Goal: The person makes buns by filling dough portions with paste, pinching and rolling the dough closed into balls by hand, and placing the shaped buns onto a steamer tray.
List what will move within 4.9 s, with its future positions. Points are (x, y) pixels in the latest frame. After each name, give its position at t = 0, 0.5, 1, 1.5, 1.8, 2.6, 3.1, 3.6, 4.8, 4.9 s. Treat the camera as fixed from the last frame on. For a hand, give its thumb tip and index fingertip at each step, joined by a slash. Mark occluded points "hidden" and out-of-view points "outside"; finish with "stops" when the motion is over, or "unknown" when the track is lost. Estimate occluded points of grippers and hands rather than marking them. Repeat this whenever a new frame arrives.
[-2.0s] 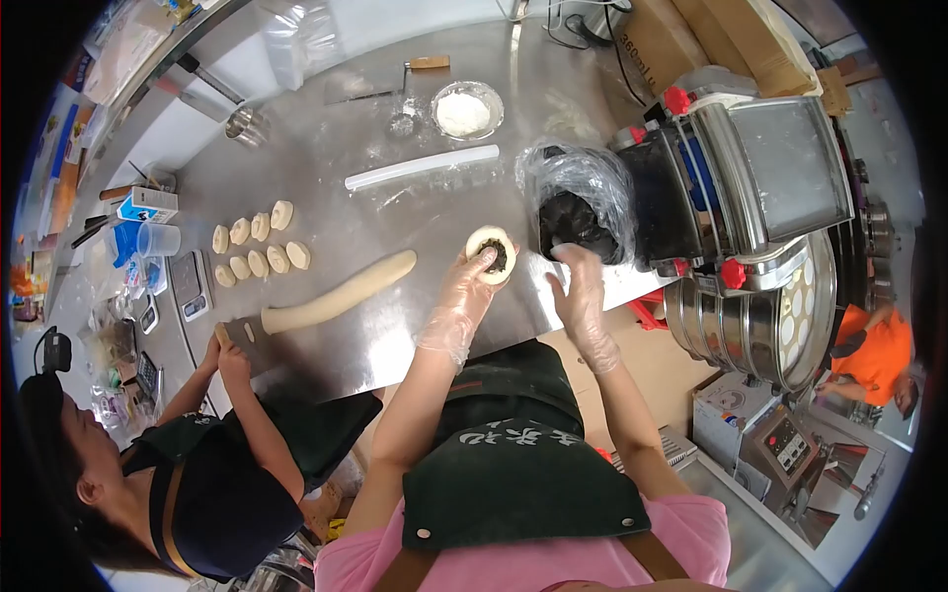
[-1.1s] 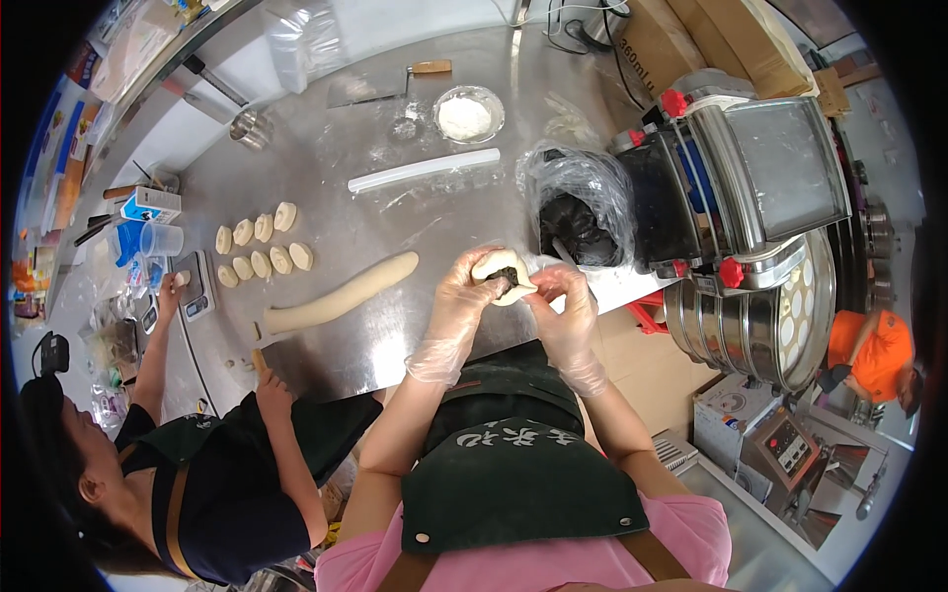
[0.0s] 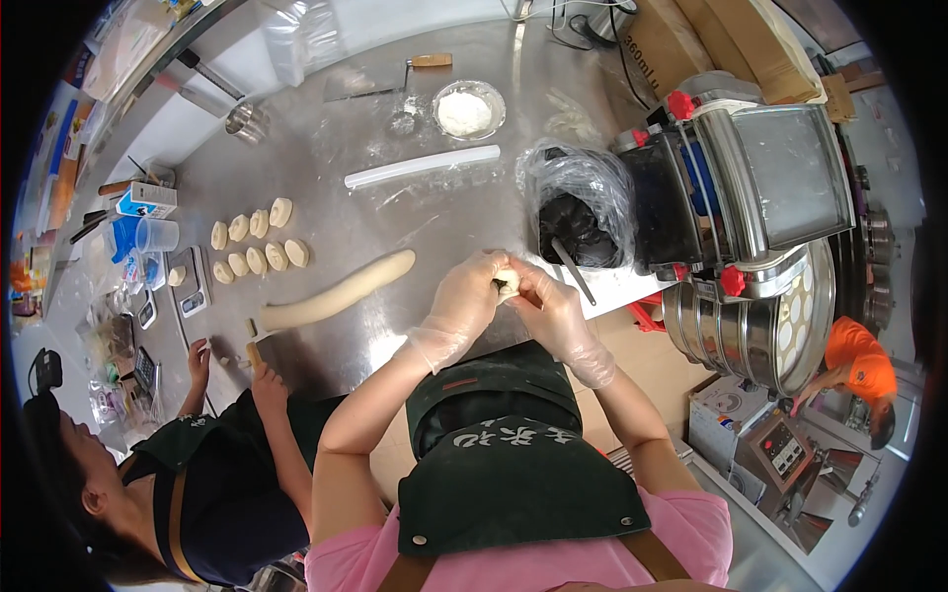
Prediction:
filled dough bun: (505, 281) (497, 274) (497, 276) (497, 269) (498, 265) (501, 272) (495, 273) (493, 267) (513, 304) (511, 299)
left hand: (493, 283)/(513, 260) (498, 277)/(497, 247) (503, 279)/(505, 249) (500, 272)/(493, 245) (499, 272)/(501, 247) (502, 275)/(503, 239) (492, 275)/(495, 238) (461, 245)/(495, 226) (482, 251)/(540, 270) (473, 251)/(533, 263)
right hand: (511, 300)/(512, 274) (510, 293)/(516, 277) (508, 296)/(514, 285) (506, 291)/(517, 278) (514, 287)/(521, 273) (512, 284)/(516, 273) (505, 287)/(509, 269) (515, 276)/(518, 265) (530, 316)/(508, 295) (529, 313)/(513, 285)

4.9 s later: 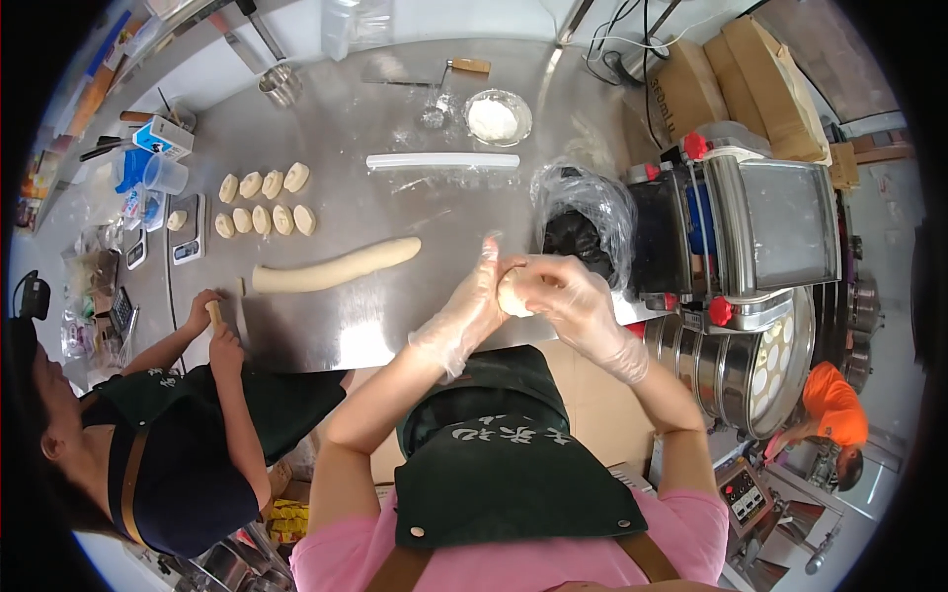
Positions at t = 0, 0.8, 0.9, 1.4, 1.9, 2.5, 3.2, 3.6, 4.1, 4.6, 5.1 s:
filled dough bun: (515, 292) (545, 280) (541, 284) (515, 289) (458, 333) (460, 303) (455, 304) (459, 304) (461, 306) (465, 309) (781, 376)
left hand: (487, 240)/(540, 263) (507, 257)/(565, 253) (505, 265)/(556, 253) (476, 280)/(524, 255) (415, 311)/(465, 309) (424, 318)/(433, 281) (431, 316)/(438, 284) (429, 318)/(440, 287) (418, 322)/(424, 291) (375, 345)/(386, 320) (442, 319)/(450, 303)
right hand: (531, 307)/(522, 275) (543, 293)/(560, 261) (542, 294)/(557, 265) (518, 303)/(527, 279) (451, 349)/(463, 308) (485, 321)/(487, 287) (482, 317)/(474, 282) (492, 314)/(486, 280) (477, 314)/(492, 284) (466, 314)/(464, 304) (764, 378)/(778, 369)

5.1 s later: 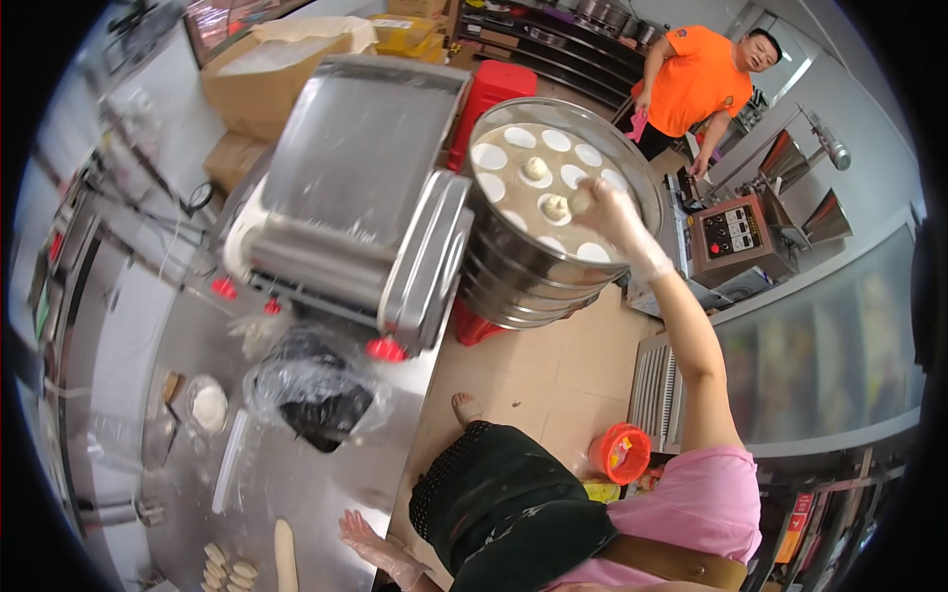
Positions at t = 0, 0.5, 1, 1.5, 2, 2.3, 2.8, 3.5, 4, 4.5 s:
filled dough bun: (582, 201) (578, 175) hidden hidden hidden hidden hidden hidden hidden hidden
dough portion for a bun: (246, 570) (246, 570) (246, 570) (246, 570) (244, 557) (275, 557) (321, 520) (329, 515) (318, 533) (329, 518)
flat metal filling spatula: (353, 433) (353, 433) (353, 433) (353, 433) (353, 433) (353, 433) (353, 433) (353, 433) (353, 433) (368, 420)
left hand: (341, 541)/(341, 518) (359, 499)/(350, 483) (341, 505)/(335, 497) (276, 582)/(272, 577) outside outside (346, 489)/(300, 490) (296, 541)/(300, 524) (327, 533)/(305, 521) (334, 516)/(329, 502)
right hand: (576, 224)/(578, 194) (579, 182)/(578, 171) (628, 180)/(618, 184) (291, 542)/(259, 524) (256, 560)/(235, 546) (296, 559)/(272, 543) (369, 489)/(343, 466) (332, 506)/(321, 495) (328, 525)/(316, 517) (388, 433)/(380, 417)

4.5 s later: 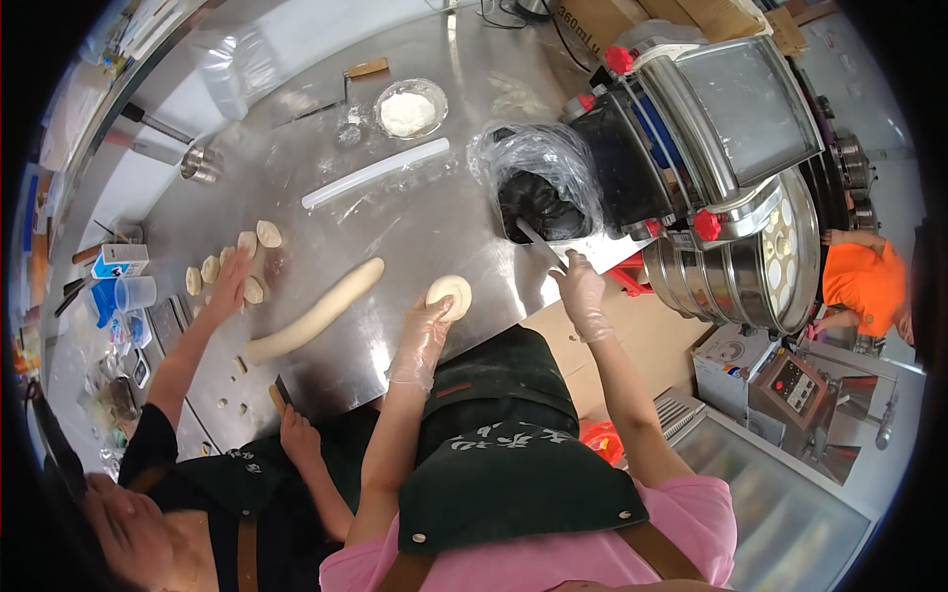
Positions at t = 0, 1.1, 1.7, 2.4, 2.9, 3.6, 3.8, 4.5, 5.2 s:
dough portion for a bun: (449, 297) (449, 273) (494, 232) (465, 227) (458, 228) (443, 240) (439, 253) (445, 250) (440, 240)
flat metal filling spatula: (544, 247) (536, 233) (514, 238) (502, 253) (495, 255) (522, 234) (543, 226) (518, 234) (481, 256)
left hand: (449, 299)/(447, 283) (444, 279)/(448, 260) (458, 220)/(490, 215) (473, 234)/(459, 212) (473, 240)/(452, 212) (443, 239)/(437, 224) (442, 249)/(432, 236) (427, 246)/(438, 236) (437, 237)/(431, 220)
right hand: (554, 271)/(563, 254) (539, 237)/(531, 227) (538, 262)/(528, 239) (521, 277)/(510, 255) (518, 282)/(501, 255) (542, 260)/(529, 234) (552, 239)/(538, 221) (532, 250)/(520, 242) (503, 281)/(488, 257)

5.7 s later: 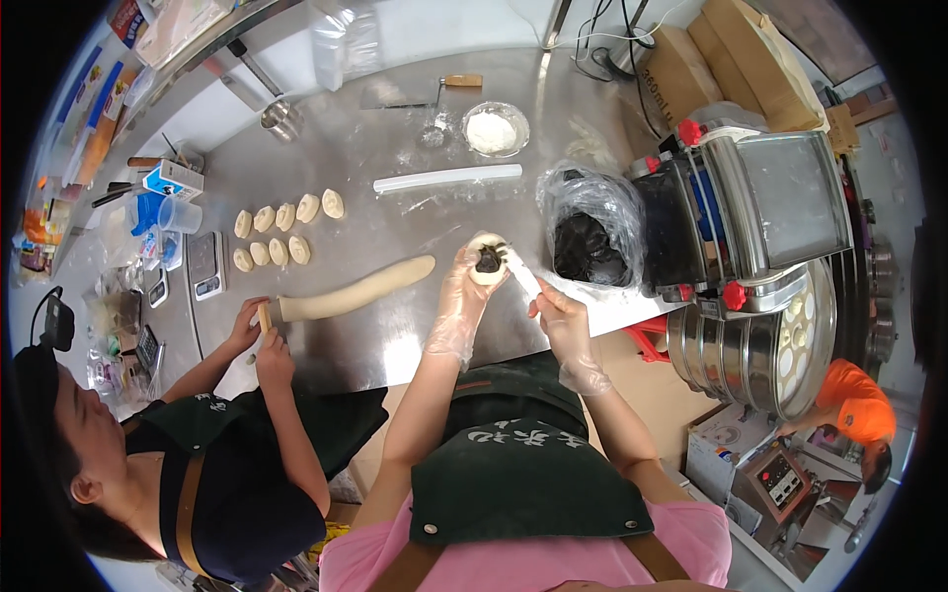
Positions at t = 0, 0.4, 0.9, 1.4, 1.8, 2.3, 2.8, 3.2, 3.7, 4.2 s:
dough portion for a bun: (487, 259) (487, 247) (465, 245) (432, 243) (431, 255) (430, 265) (444, 270) (436, 273) (438, 271) (430, 263)
flat metal filling spatula: (523, 275) (553, 248) (586, 292) stops
left hand: (480, 256)/(479, 236) (471, 237)/(480, 224) (460, 236)/(464, 231) (424, 241)/(432, 229) (433, 256)/(430, 235) (433, 272)/(427, 244) (451, 277)/(447, 246) (443, 269)/(442, 248) (441, 274)/(442, 245) (442, 263)/(427, 237)
right hand: (538, 304)/(531, 281) (568, 288)/(563, 261) (529, 280)/(530, 257) (459, 255)/(454, 243) (460, 268)/(456, 257) (456, 276)/(457, 267) (467, 277)/(464, 258) (456, 276)/(450, 258) (453, 274)/(452, 260) (452, 269)/(452, 254)

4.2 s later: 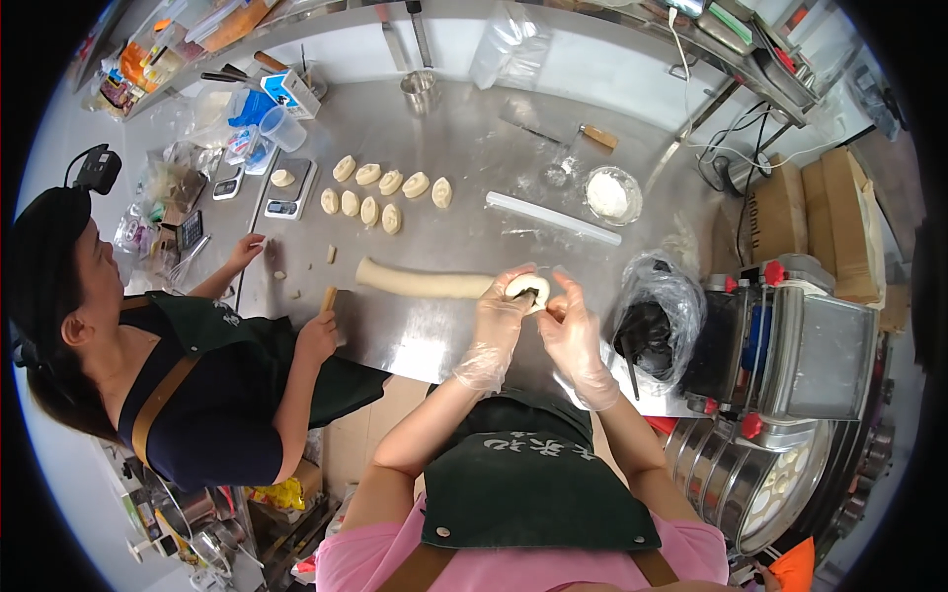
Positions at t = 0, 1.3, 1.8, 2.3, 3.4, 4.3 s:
dough portion for a bun: (526, 293) (535, 282) (544, 286) (544, 289) (561, 321) (605, 363)
left hand: (536, 297)/(532, 268) (540, 288)/(541, 259) (546, 291)/(555, 261) (547, 289)/(549, 260) (581, 269)/(590, 320) (583, 315)/(623, 327)
right hand: (543, 307)/(549, 294) (546, 302)/(550, 292) (551, 301)/(557, 291) (555, 300)/(562, 288) (585, 343)/(579, 328) (610, 376)/(623, 353)

